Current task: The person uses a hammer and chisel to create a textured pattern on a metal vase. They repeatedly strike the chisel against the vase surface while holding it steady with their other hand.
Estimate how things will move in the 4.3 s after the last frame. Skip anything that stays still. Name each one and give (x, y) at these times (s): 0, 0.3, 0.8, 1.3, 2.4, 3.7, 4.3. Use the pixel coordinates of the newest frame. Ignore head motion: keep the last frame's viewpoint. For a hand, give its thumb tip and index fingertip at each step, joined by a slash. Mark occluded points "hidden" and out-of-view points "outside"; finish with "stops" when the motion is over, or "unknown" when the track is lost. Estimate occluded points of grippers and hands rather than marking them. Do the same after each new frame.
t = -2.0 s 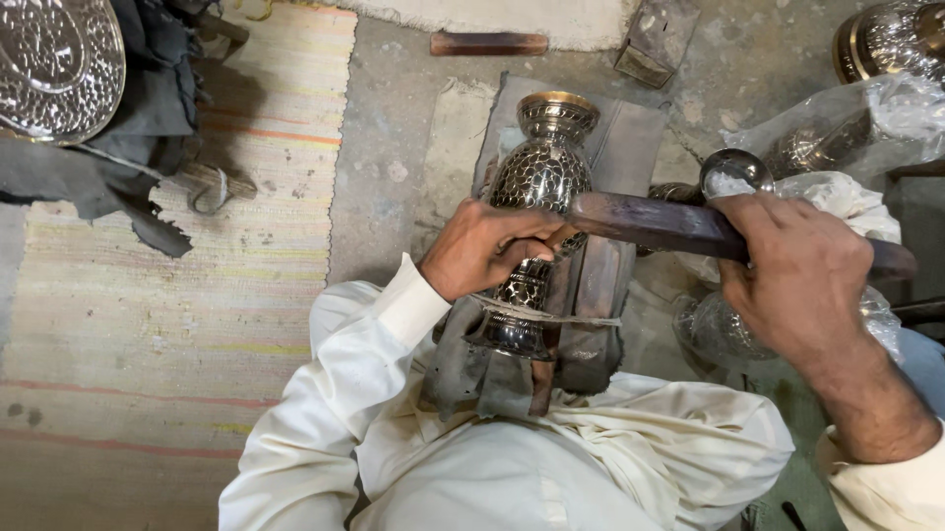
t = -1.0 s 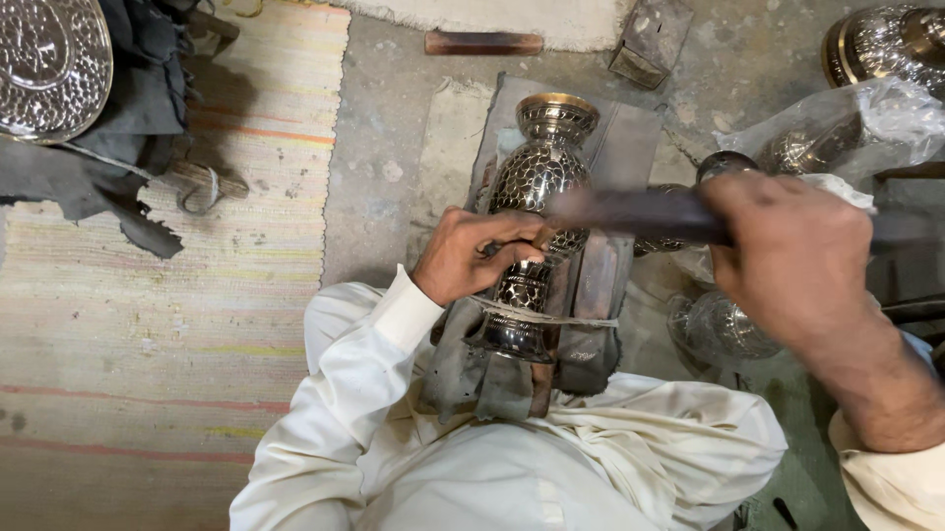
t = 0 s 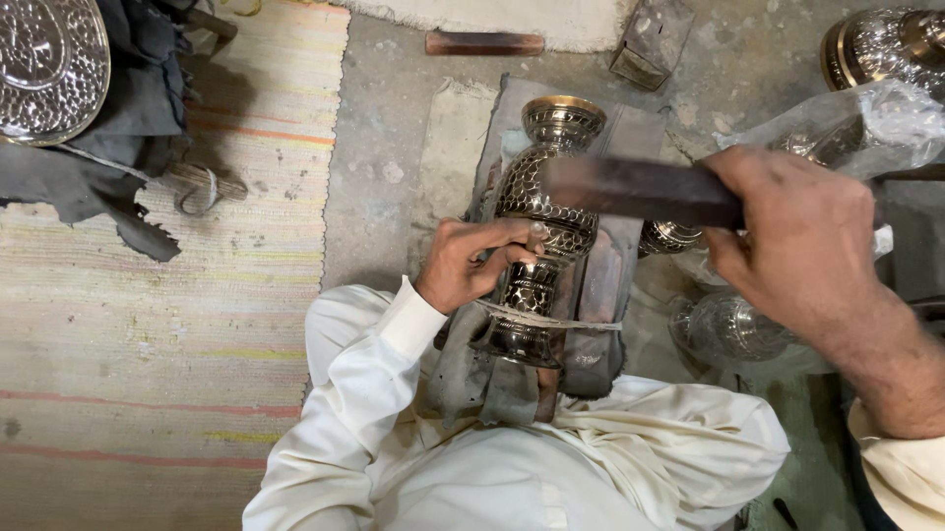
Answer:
dark wooden mallet stick: (731, 198) (737, 201) (731, 168) (691, 271) (606, 342) (685, 317) (690, 305)
small brown chisel: (533, 240) (530, 244) (527, 243) (467, 245) (492, 215) (586, 241) (588, 241)
left hand: (521, 247)/(538, 227) (520, 250)/(530, 229) (505, 252)/(527, 228) (484, 255)/(475, 229) (505, 243)/(506, 206) (573, 253)/(595, 228) (574, 246)/(599, 225)
right hand: (712, 225)/(709, 178) (713, 218)/(700, 178) (716, 199)/(713, 152) (663, 294)/(664, 261) (577, 350)/(580, 339) (667, 322)/(705, 299) (678, 318)/(709, 293)

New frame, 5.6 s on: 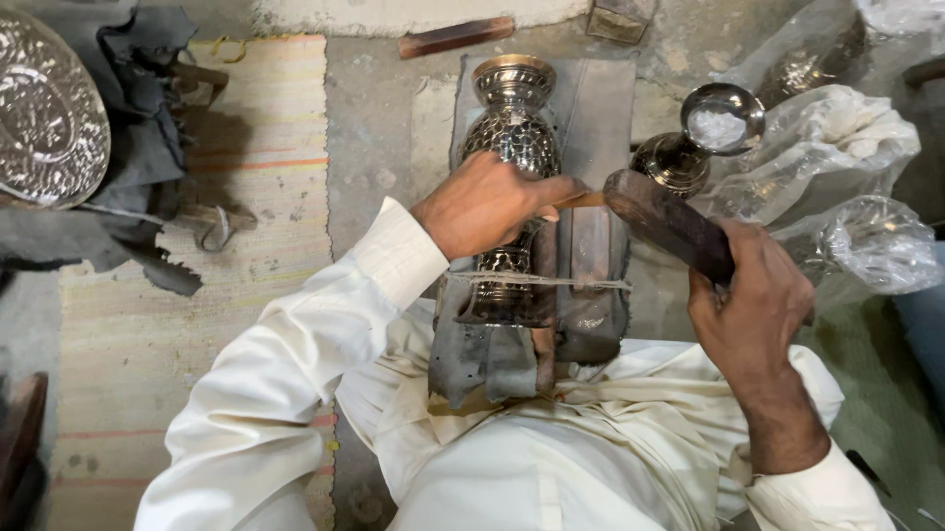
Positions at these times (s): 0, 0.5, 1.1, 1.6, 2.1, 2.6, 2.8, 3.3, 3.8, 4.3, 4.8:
dark wooden mallet stick: (697, 242) (726, 239) (703, 233) (770, 227) (743, 201) (726, 210) (722, 207) (731, 196) (722, 173) (715, 168) (709, 164)
small brown chisel: (570, 202) (565, 203) (556, 199) (550, 195) (548, 197) (542, 198) (539, 197) (528, 195) (526, 195) (518, 197) hidden
left hand: (549, 217)/(576, 185) (552, 219)/(564, 191) (532, 213)/(559, 184) (522, 205)/(552, 177) (519, 207)/(551, 179) (506, 205)/(545, 179) (513, 206)/(540, 178) (508, 204)/(529, 180) (493, 204)/(518, 177) (493, 205)/(511, 181) (488, 204)/(508, 184)
right hand: (698, 260)/(727, 224) (707, 257)/(729, 222) (707, 250)/(731, 211) (721, 229)/(765, 186) (727, 240)/(729, 182) (723, 225)/(726, 171) (721, 224)/(722, 169) (721, 205)/(718, 154) (710, 199)/(697, 141) (703, 191)/(684, 132) (702, 174)/(674, 125)

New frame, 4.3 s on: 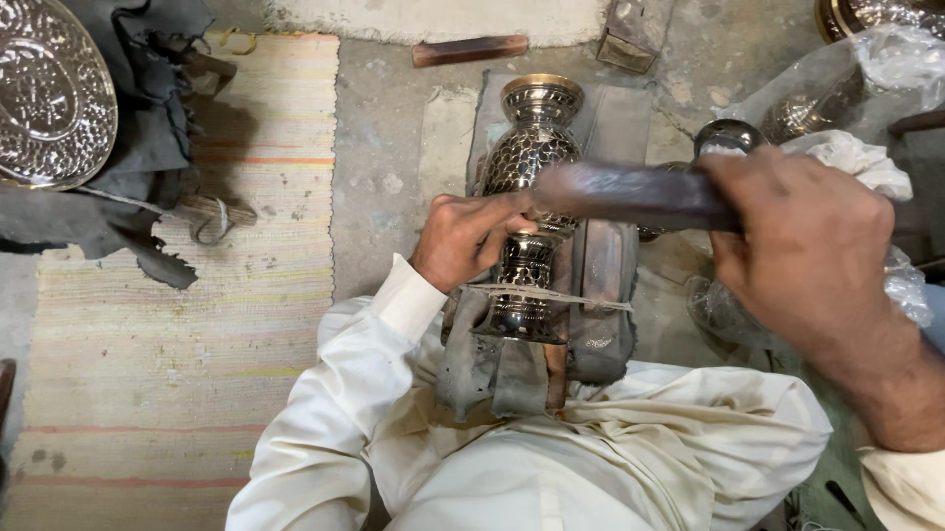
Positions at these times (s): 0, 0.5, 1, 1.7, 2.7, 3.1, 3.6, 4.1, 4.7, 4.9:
dark wooden mallet stick: (731, 202) (725, 198) (719, 180) (722, 210) (735, 197) (738, 188) (738, 178) (723, 163) (723, 162) (731, 173)
small brown chisel: (530, 214) hidden hidden (473, 183) (540, 224) (542, 219) (540, 219) (535, 220) (527, 227) (517, 228)
left hand: (504, 219)/(525, 198) (499, 218)/(522, 200) (505, 221)/(513, 208) (492, 209)/(486, 183) (536, 236)/(542, 212) (537, 234)/(543, 205) (528, 233)/(537, 204) (525, 233)/(536, 204) (517, 236)/(524, 214) (514, 233)/(511, 230)
right hand: (716, 223)/(704, 165) (717, 207)/(696, 159) (708, 212)/(689, 149) (711, 241)/(704, 191) (705, 219)/(700, 159) (719, 207)/(708, 150) (718, 205)/(705, 149) (717, 197)/(700, 147) (704, 179)/(685, 134) (698, 201)/(689, 158)

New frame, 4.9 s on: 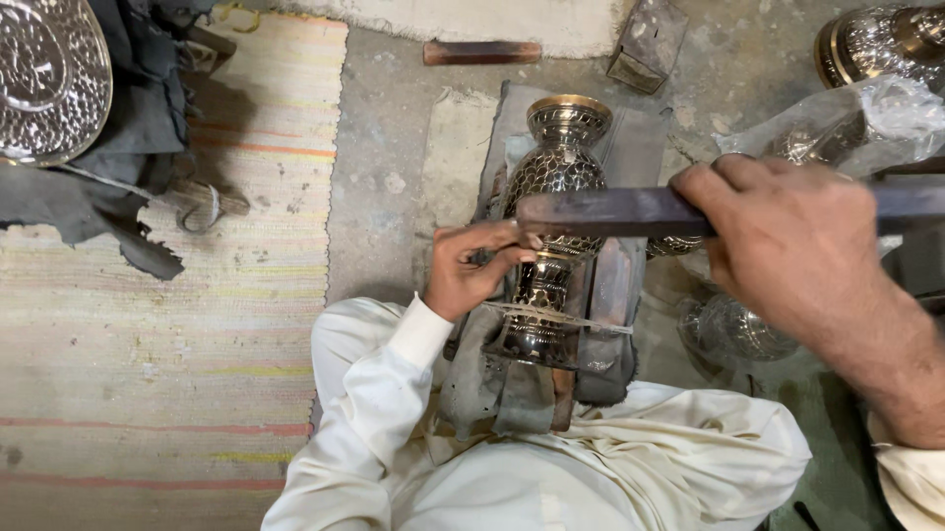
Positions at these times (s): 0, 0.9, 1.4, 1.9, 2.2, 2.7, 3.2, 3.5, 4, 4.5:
dark wooden mallet stick: (746, 208) (594, 348) (666, 314) (741, 265) (756, 260) (743, 265) (749, 261) (732, 285) (643, 339) (664, 323)
small brown chisel: (527, 242) (503, 274) (568, 251) (571, 250) (574, 250) (569, 251) (567, 251) (505, 204) (484, 222) (582, 231)
left hand: (523, 246)/(521, 243) (519, 291)/(516, 256) (554, 265)/(577, 232) (563, 268)/(579, 233) (555, 259)/(582, 231) (546, 259)/(575, 234) (552, 263)/(573, 233) (519, 226)/(521, 202) (499, 249)/(493, 217) (573, 248)/(590, 212)
right hand: (710, 231)/(706, 188) (560, 378)/(569, 356) (642, 334)/(656, 308) (721, 293)/(729, 239) (723, 279)/(744, 239) (731, 280)/(736, 235) (737, 270)/(751, 224) (711, 309)/(718, 265) (614, 356)/(621, 341) (635, 340)/(647, 319)

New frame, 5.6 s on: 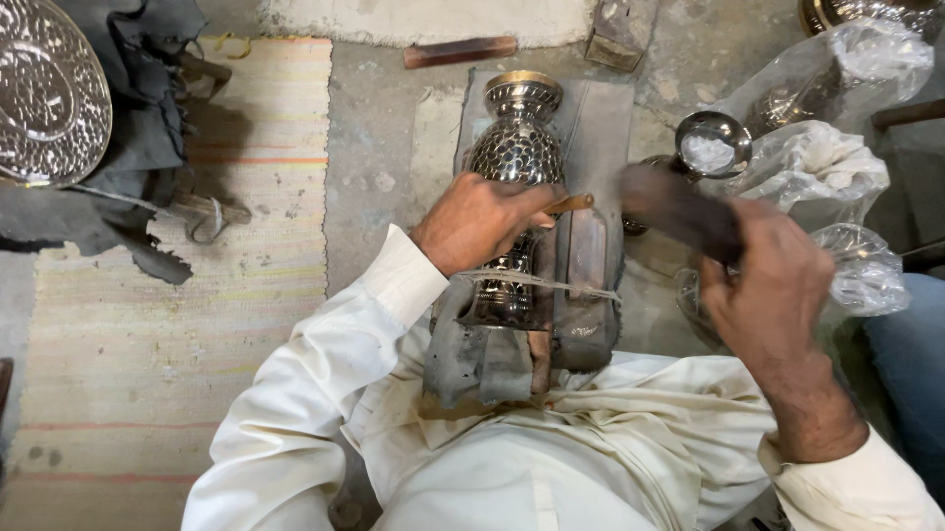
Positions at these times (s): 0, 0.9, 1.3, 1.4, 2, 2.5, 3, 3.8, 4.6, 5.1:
dark wooden mallet stick: (716, 233) (725, 224) (723, 221) (728, 211) (726, 208) (718, 188) (719, 186) (711, 166) (696, 152) (694, 145)
small brown chisel: (558, 207) (545, 206) (542, 207) (543, 205) (530, 208) (531, 207) (521, 210) (509, 207) hidden hidden
left hand: (542, 221)/(556, 191) (517, 216)/(548, 188) (518, 216)/(545, 187) (516, 217)/(544, 187) (507, 215)/(538, 185) (503, 216)/(525, 188) (496, 212)/(513, 192) (492, 211)/(502, 190) (486, 212)/(495, 206) (489, 215)/(492, 213)
right hand: (712, 254)/(721, 204) (714, 234)/(713, 188) (713, 229)/(712, 180) (714, 226)/(717, 175) (707, 215)/(708, 169) (708, 218)/(701, 163) (706, 202)/(691, 146) (695, 174)/(674, 139) (671, 157)/(643, 123) (665, 168)/(633, 118)

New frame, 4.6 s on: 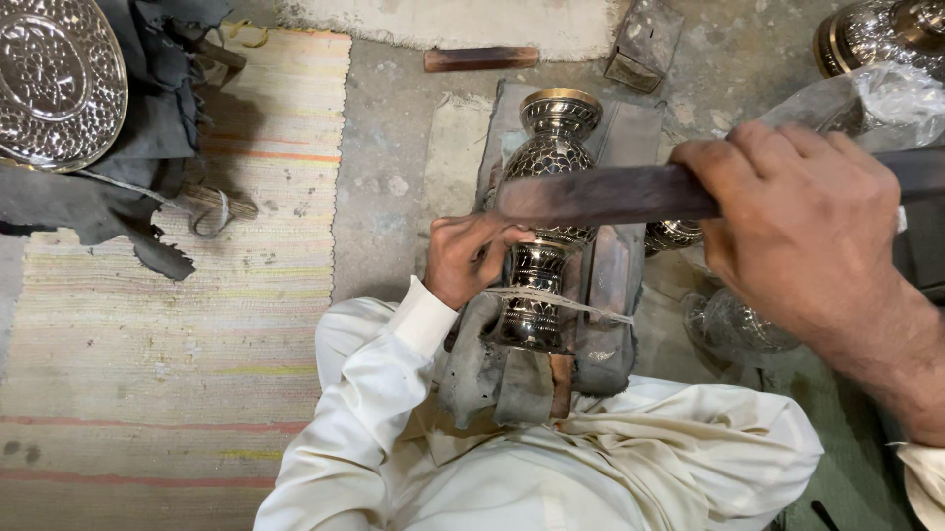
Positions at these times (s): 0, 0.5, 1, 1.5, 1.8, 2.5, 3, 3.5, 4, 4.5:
dark wooden mallet stick: (738, 187) (735, 180) (719, 175) (707, 169) (707, 211) (641, 370) (633, 353) (629, 347) (662, 338) (567, 340)
small brown chisel: hidden hidden hidden hidden (484, 233) (534, 296) (527, 285) (525, 284) (516, 282) (505, 277)
left hand: (506, 226)/(517, 221) (508, 229)/(513, 227) (508, 229)/(515, 229) (504, 231)/(510, 222) (501, 243)/(495, 250) (548, 320)/(542, 294) (540, 309)/(536, 286) (538, 308)/(535, 283) (525, 305)/(526, 283) (517, 301)/(516, 277)
right hand: (710, 190)/(686, 154) (702, 199)/(675, 148) (688, 183)/(660, 148) (682, 185)/(653, 135) (691, 236)/(677, 179) (619, 352)/(627, 335) (619, 348)/(648, 309) (616, 353)/(642, 315) (639, 354)/(640, 324) (545, 359)/(545, 344)

